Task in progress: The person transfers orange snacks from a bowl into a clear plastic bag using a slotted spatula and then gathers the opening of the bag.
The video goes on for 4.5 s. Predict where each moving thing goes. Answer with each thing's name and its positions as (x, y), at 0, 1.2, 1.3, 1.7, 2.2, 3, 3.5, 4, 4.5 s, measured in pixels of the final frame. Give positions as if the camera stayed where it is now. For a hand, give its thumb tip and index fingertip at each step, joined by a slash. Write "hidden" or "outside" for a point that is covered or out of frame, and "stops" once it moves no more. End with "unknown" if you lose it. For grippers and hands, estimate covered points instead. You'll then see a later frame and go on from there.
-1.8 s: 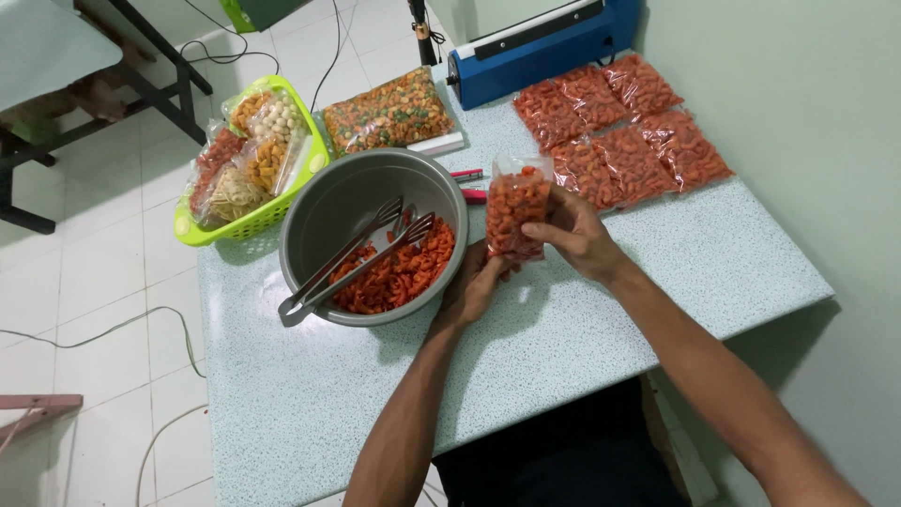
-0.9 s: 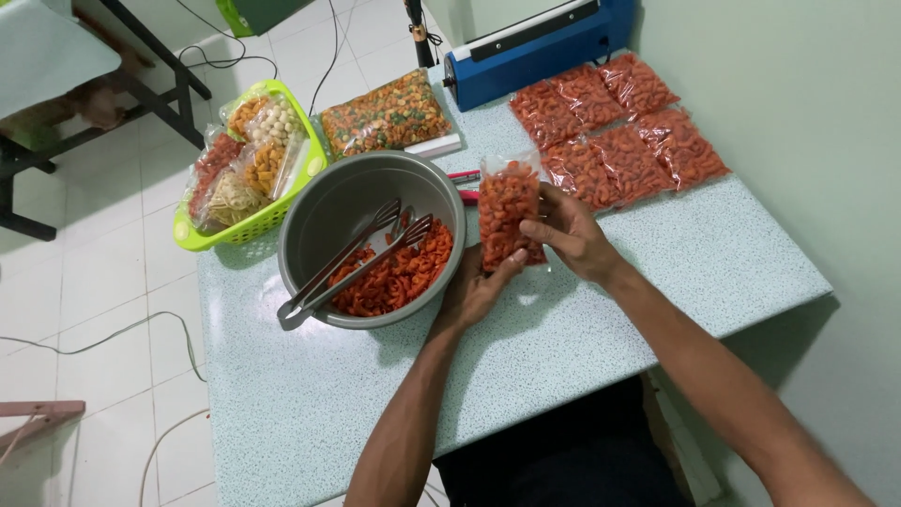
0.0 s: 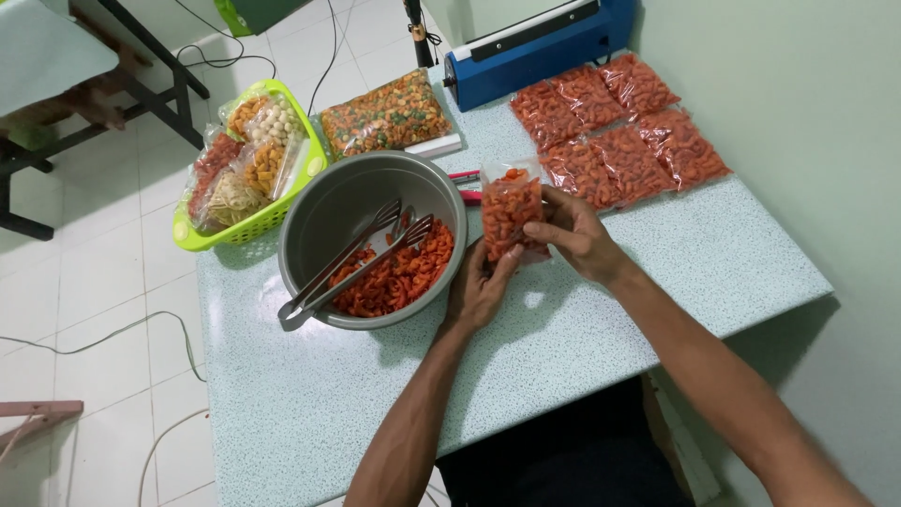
clear plastic bag of orange snacks: (514, 215) (519, 230) (520, 228) (524, 219) (527, 221) (529, 223) (532, 225) stops
left hand: (520, 251)/(518, 230) (549, 272)/(540, 250) (547, 269)/(539, 250) (553, 267)/(540, 244) (549, 260)/(534, 251) (545, 259)/(527, 248) (547, 257)/(543, 256) (552, 256)/(547, 275) (542, 251)/(539, 267)
right hand: (527, 232)/(516, 197) (517, 248)/(516, 210) (517, 241)/(521, 214) (524, 226)/(528, 196) (532, 213)/(530, 189) stops

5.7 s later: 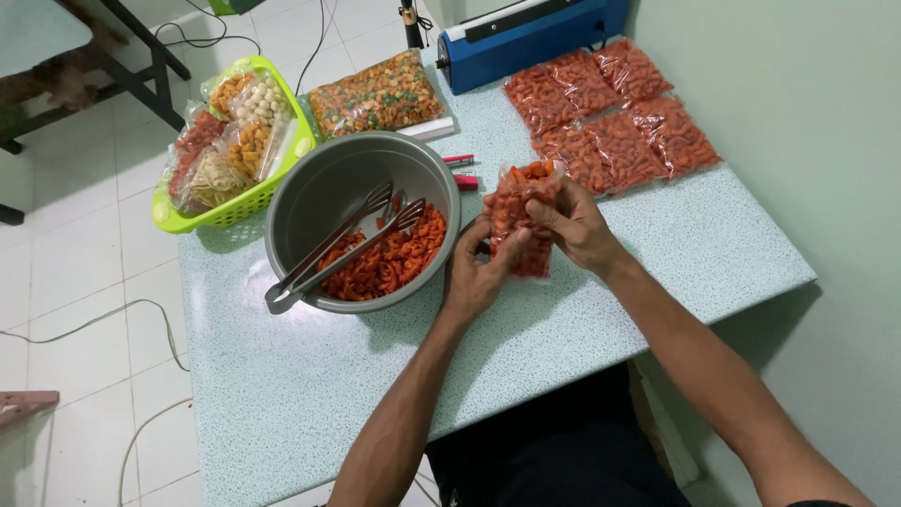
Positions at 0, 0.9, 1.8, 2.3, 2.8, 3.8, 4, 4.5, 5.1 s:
clear plastic bag of orange snacks: (524, 218) (520, 215) (523, 222) (524, 225) (525, 231) (523, 239) (522, 237) (523, 248) (524, 240)
left hand: (540, 234)/(528, 245) (538, 239)/(530, 240) (534, 229)/(530, 226) (522, 229)/(526, 227) (524, 234)/(526, 231) (557, 262)/(545, 247) (550, 255)/(534, 263) (557, 259)/(528, 278) (571, 257)/(549, 263)
right hand: (529, 204)/(533, 205) (530, 210)/(522, 195) (528, 209)/(524, 202) (520, 212)/(509, 188) (527, 210)/(508, 181) (525, 194)/(510, 180) (533, 190)/(520, 174) (525, 195)/(510, 180) (527, 194)/(512, 183)

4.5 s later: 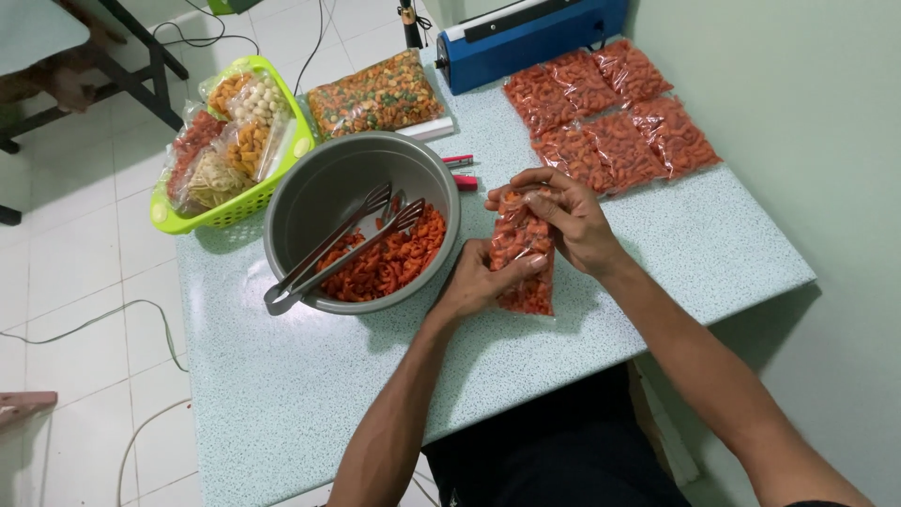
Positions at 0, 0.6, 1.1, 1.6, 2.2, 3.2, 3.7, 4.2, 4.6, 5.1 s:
clear plastic bag of orange snacks: (522, 249) (523, 242) (528, 234) (526, 211) (531, 195) (533, 192) (519, 197) (522, 199) (523, 200) (538, 207)
left hand: (556, 261)/(527, 279) (571, 258)/(548, 265) (553, 245)/(544, 260) (551, 248)/(534, 247) (534, 239)/(529, 252) (529, 234)/(523, 257) (528, 227)/(528, 236) (522, 236)/(513, 247) (521, 226)/(521, 241) (551, 243)/(533, 252)
right hand: (525, 197)/(509, 181) (527, 195)/(511, 184) (540, 189)/(528, 167) (529, 216)/(524, 175) (530, 218)/(533, 170) (527, 219)/(525, 187) (527, 217)/(514, 190) (525, 213)/(515, 196) (524, 218)/(519, 199) (525, 228)/(519, 208)

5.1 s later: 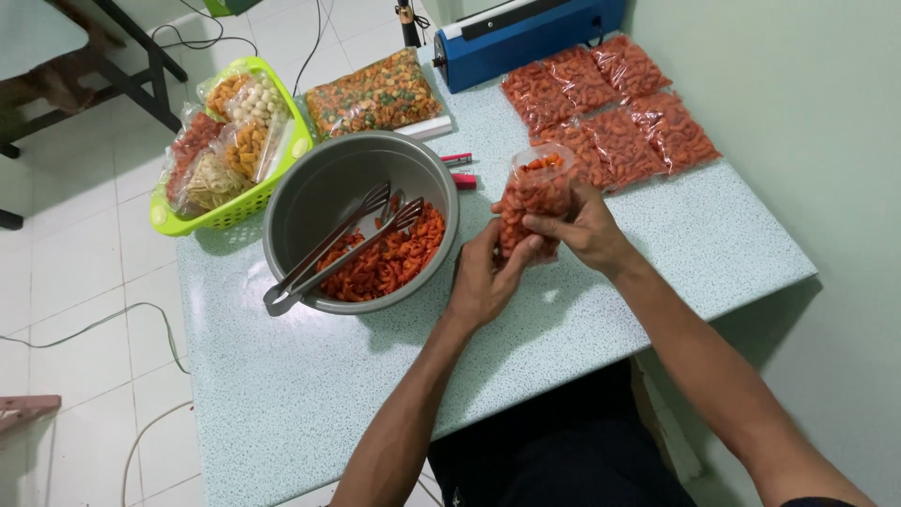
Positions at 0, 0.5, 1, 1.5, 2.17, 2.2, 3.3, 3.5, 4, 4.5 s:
clear plastic bag of orange snacks: (535, 204) (538, 199) (531, 206) (527, 213) (518, 220) (518, 220) (506, 228) (488, 227) (461, 228) (455, 232)
left hand: (549, 240)/(530, 249) (551, 242)/(534, 257) (552, 240)/(535, 262) (534, 235)/(524, 255) (523, 234)/(517, 229) (523, 236)/(516, 227) (505, 225)/(511, 229) (473, 223)/(491, 203) (412, 229)/(454, 197) (387, 223)/(438, 208)
right hand: (523, 225)/(516, 205) (522, 214)/(512, 196) (524, 220)/(518, 199) (523, 221)/(509, 212) (526, 212)/(504, 200) (525, 214)/(504, 200) (503, 211)/(496, 219) (466, 206)/(457, 220) (413, 203)/(422, 212) (402, 207)/(428, 221)

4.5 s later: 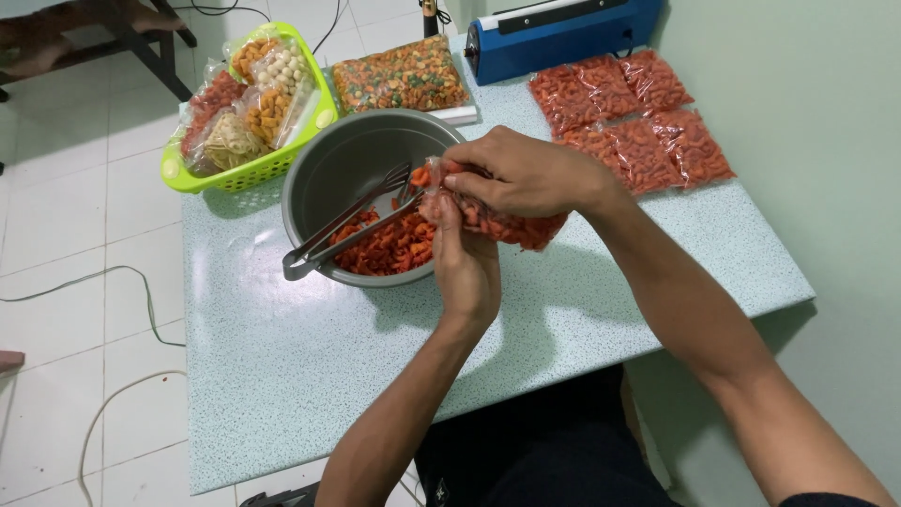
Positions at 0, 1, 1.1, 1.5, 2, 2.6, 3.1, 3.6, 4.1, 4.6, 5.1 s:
clear plastic bag of orange snacks: (494, 210) (483, 215) (483, 215) (479, 213) (501, 210) (563, 241) (556, 247) (556, 255) (555, 238) (564, 241) (564, 243)
left hand: (431, 192)/(484, 182) (428, 196)/(450, 174) (428, 194)/(450, 168) (435, 196)/(456, 173) (459, 198)/(493, 173) (549, 219)/(566, 240) (542, 224)/(557, 231) (549, 232)/(560, 243) (541, 224)/(550, 218) stops
right hand: (443, 180)/(464, 198) (431, 177)/(411, 176) (433, 176)/(407, 172) (439, 175)/(410, 169) (479, 159)/(453, 167) (576, 194)/(561, 191) (603, 173)/(590, 165) (531, 238)/(542, 187) (599, 197)/(593, 160) (585, 217)/(585, 211) (603, 205)/(595, 205)

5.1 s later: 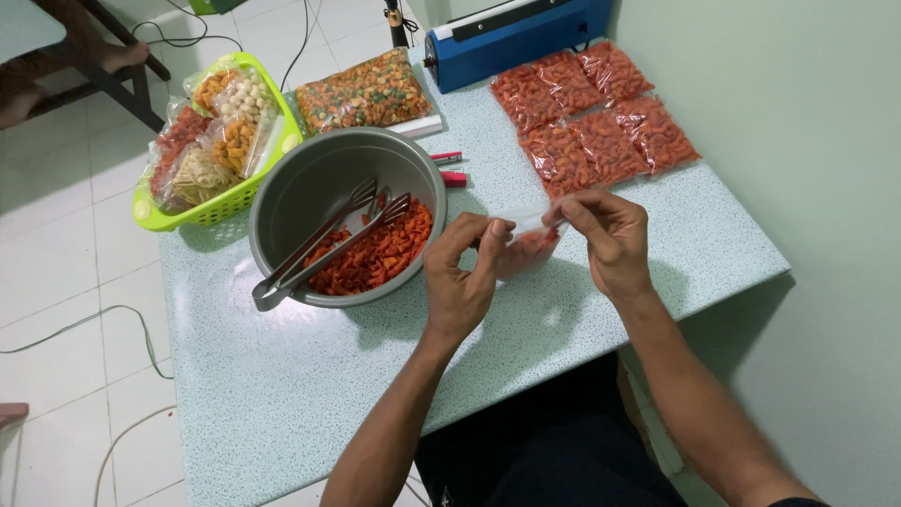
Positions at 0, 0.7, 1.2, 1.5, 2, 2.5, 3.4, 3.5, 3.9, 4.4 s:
clear plastic bag of orange snacks: (528, 245) (527, 244) (526, 242) (525, 243) (527, 242) (524, 240) (527, 226) (529, 230) (526, 247) (536, 238)
left hand: (497, 223)/(513, 226) (499, 228)/(506, 212) (479, 233)/(505, 218) (479, 235)/(502, 209) (489, 224)/(498, 219) (499, 230)/(498, 226) (545, 249)/(496, 227) (537, 245)/(510, 244) (520, 235)/(516, 247) (528, 241)/(515, 242)
right hand: (563, 203)/(557, 203) (560, 211)/(570, 181) (568, 211)/(553, 201) (555, 211)/(550, 197) (553, 202)/(542, 195) (551, 200)/(536, 199) (540, 177)/(519, 179) (542, 179)/(524, 182) (548, 204)/(528, 210) (541, 231)/(539, 220)

